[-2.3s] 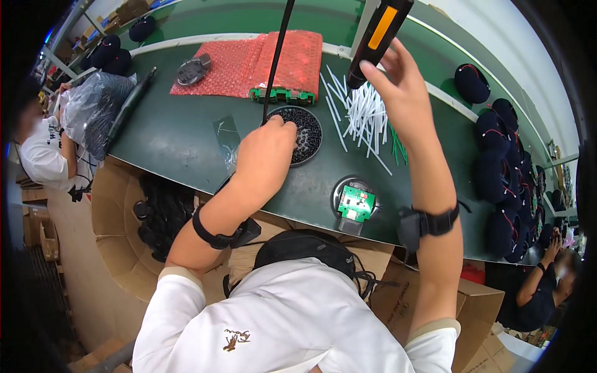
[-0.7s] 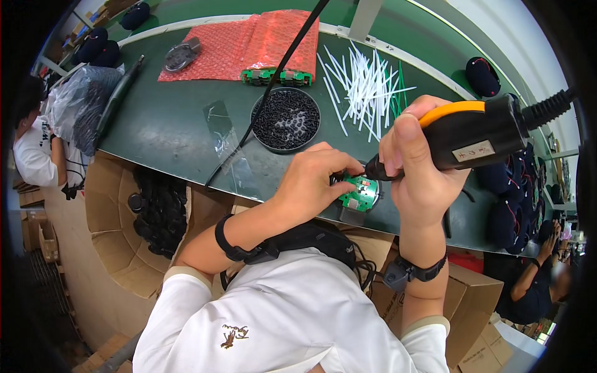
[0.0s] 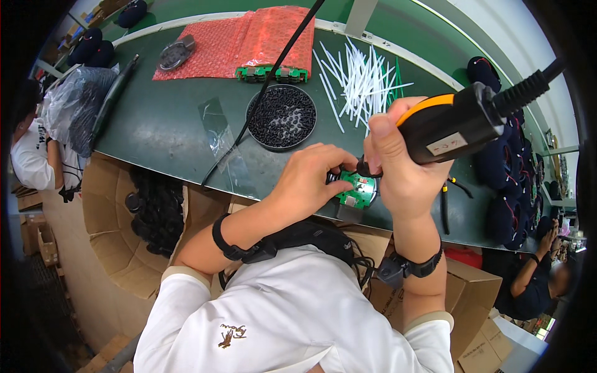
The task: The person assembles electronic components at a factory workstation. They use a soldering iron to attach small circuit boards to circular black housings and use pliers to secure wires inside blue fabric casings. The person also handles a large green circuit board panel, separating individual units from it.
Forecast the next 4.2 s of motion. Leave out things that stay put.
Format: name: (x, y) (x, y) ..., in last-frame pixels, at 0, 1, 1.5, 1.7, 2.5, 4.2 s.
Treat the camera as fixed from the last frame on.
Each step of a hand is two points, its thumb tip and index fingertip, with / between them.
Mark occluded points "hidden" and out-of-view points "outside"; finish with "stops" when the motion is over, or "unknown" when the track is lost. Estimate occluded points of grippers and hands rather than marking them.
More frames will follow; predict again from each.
black and orange electric screwdriver: (440, 129) (430, 29) stops
round black housing with fitted circuit board: (355, 189) (365, 200) (453, 101) (459, 100) stops
left hand: (347, 189)/(351, 166) (341, 187)/(346, 173) (329, 175)/(336, 162) unknown
right hand: (370, 116)/(391, 110) (384, 200)/(377, 195) (452, 114)/(449, 111) (458, 120)/(466, 115) unknown

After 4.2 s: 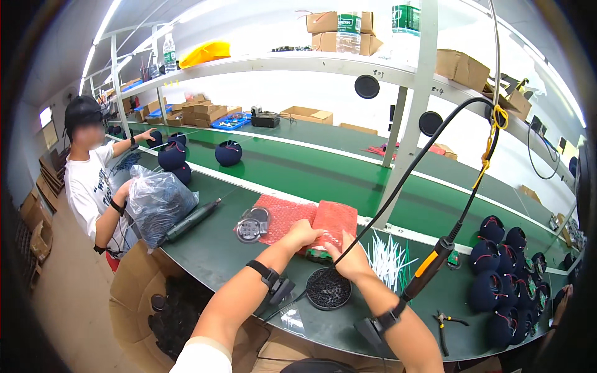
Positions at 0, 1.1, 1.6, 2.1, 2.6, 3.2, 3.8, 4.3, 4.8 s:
red bubble-wrapped pack of circuit boards: (333, 228) (342, 208) (348, 222) (327, 227) stops
large green circuit board panel: hidden hidden (336, 220) (273, 217) (352, 338) (386, 327) (393, 333) (386, 338) (384, 342)
yellow and black cutting pliers: (444, 324) (444, 324) (444, 324) (444, 324) (444, 324) outside outside outside outside
left hand: (329, 228)/(317, 235) (338, 203)/(326, 198) (336, 214)/(340, 211) (255, 223)/(261, 209) (334, 349)/(337, 330) (374, 349)/(370, 319) (380, 355)/(379, 326) (372, 349)/(373, 327) (366, 348)/(369, 333)
right hand: (332, 246)/(346, 229) (338, 222)/(357, 206) (347, 222)/(356, 211) (338, 238)/(342, 236) (445, 331)/(455, 321) outside outside outside outside

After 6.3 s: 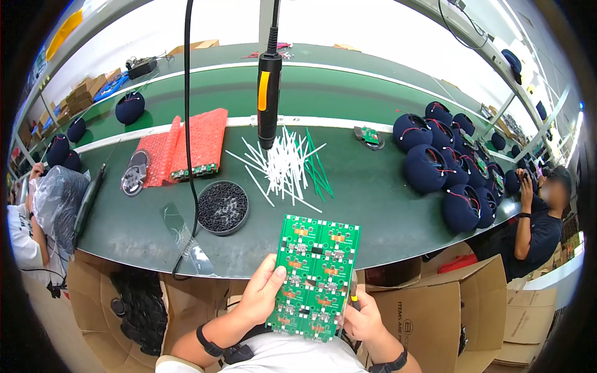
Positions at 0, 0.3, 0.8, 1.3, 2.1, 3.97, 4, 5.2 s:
large green circuit board panel: (313, 277) (313, 276) (314, 283) (318, 294) (313, 310) (306, 244) stops
yellow and black cutting pliers: (354, 296) (355, 290) (361, 284) (362, 292) (408, 286) (362, 283) (360, 285) (344, 317)
left hand: (282, 266)/(294, 262) (282, 273)/(291, 267) (283, 279)/(293, 274) (286, 270)/(309, 273) (299, 296)/(310, 283) (278, 244)/(285, 228) (278, 243)/(285, 229) (278, 239)/(286, 229)
right hand: (339, 303)/(333, 291) (340, 298)/(336, 289) (346, 290)/(343, 282) (351, 303)/(342, 291) (411, 278)/(410, 275) (333, 295)/(340, 281) (335, 297)/(341, 283) (339, 329)/(327, 327)

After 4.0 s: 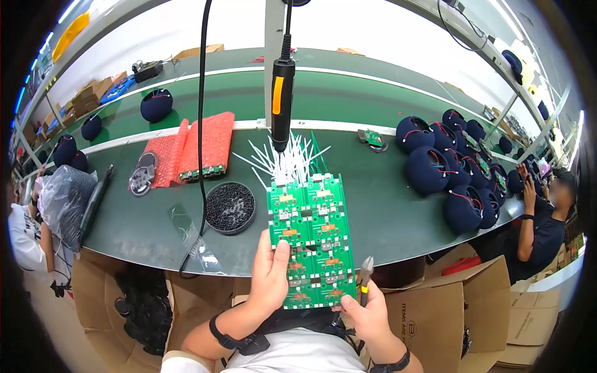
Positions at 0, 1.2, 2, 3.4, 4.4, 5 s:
large green circuit board panel: (311, 242) (311, 244) (301, 244) (310, 260) (319, 272) (176, 218)
yellow and black cutting pliers: (364, 283) (347, 315) (345, 316) (352, 298) (360, 290) (391, 287)
left hand: (283, 242)/(290, 228) (284, 238)/(291, 229) (273, 237)/(280, 228) (282, 252)/(289, 247) (293, 264)/(301, 257) (150, 201)/(155, 195)
right hand: (339, 295)/(345, 281) (343, 327)/(331, 325) (333, 328)/(327, 322) (340, 306)/(334, 294) (345, 298)/(339, 290) (380, 291)/(377, 286)

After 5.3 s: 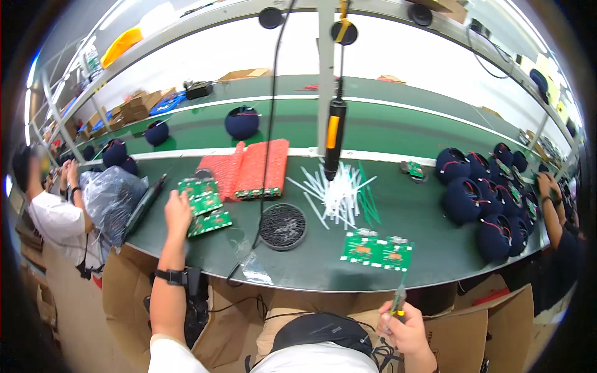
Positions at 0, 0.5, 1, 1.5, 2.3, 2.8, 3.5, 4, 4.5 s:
large green circuit board panel: (203, 205) (202, 220) stops
yellow and black cutting pliers: (397, 306) (381, 320) (387, 315) (462, 302) (400, 274) (352, 195) (357, 197) stops
small green circuit board: (360, 248) (318, 276) (331, 288) (313, 284) (315, 281) (311, 279) (321, 281) (232, 184) (254, 173)
small green circuit board: (395, 255) (356, 277) (367, 292) (345, 286) (343, 278) (339, 276) (345, 280) (405, 249) (407, 250)
left hand: (180, 193)/(176, 196) (332, 286)/(325, 259) (343, 299)/(338, 271) (324, 292)/(318, 269) (326, 292)/(315, 265) (323, 289)/(313, 264) (327, 283)/(322, 266) (240, 194)/(231, 171) (198, 186)/(184, 184)
right hand: (383, 316)/(380, 311) (368, 327)/(365, 320) (371, 327)/(365, 320) (458, 300)/(457, 297) (400, 288)/(399, 272) (352, 206)/(358, 192) (334, 283)/(338, 282) (402, 247)/(403, 246) (406, 245)/(408, 245)

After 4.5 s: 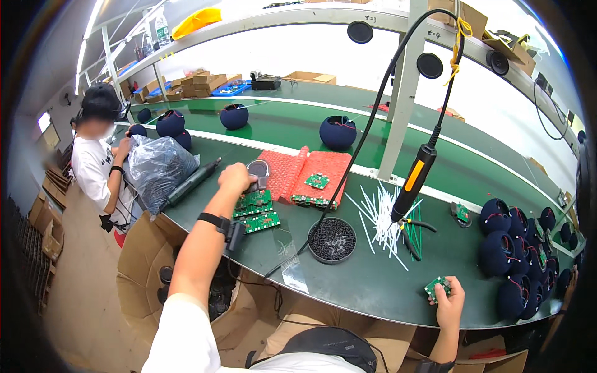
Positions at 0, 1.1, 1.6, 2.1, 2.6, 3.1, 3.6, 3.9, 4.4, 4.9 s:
small green circuit board: (437, 289) (427, 288) (414, 295) (383, 318) (384, 294) (380, 295) hidden hidden hidden hidden
round black plastic housing: (248, 181) (365, 297) (381, 295) (383, 288) (380, 292) (380, 296) (383, 305) stops
left hand: (253, 177)/(239, 172) (363, 299)/(374, 277) (382, 314)/(393, 287) (372, 310)/(378, 307) (370, 317)/(375, 281) (365, 317)/(377, 292) (375, 312)/(382, 295) stops
right hand: (437, 285)/(438, 284) (434, 288)/(439, 279) (420, 300)/(430, 285) (388, 334)/(390, 318) (390, 312)/(396, 296) (392, 311)/(390, 298) (387, 310)/(389, 297) stops

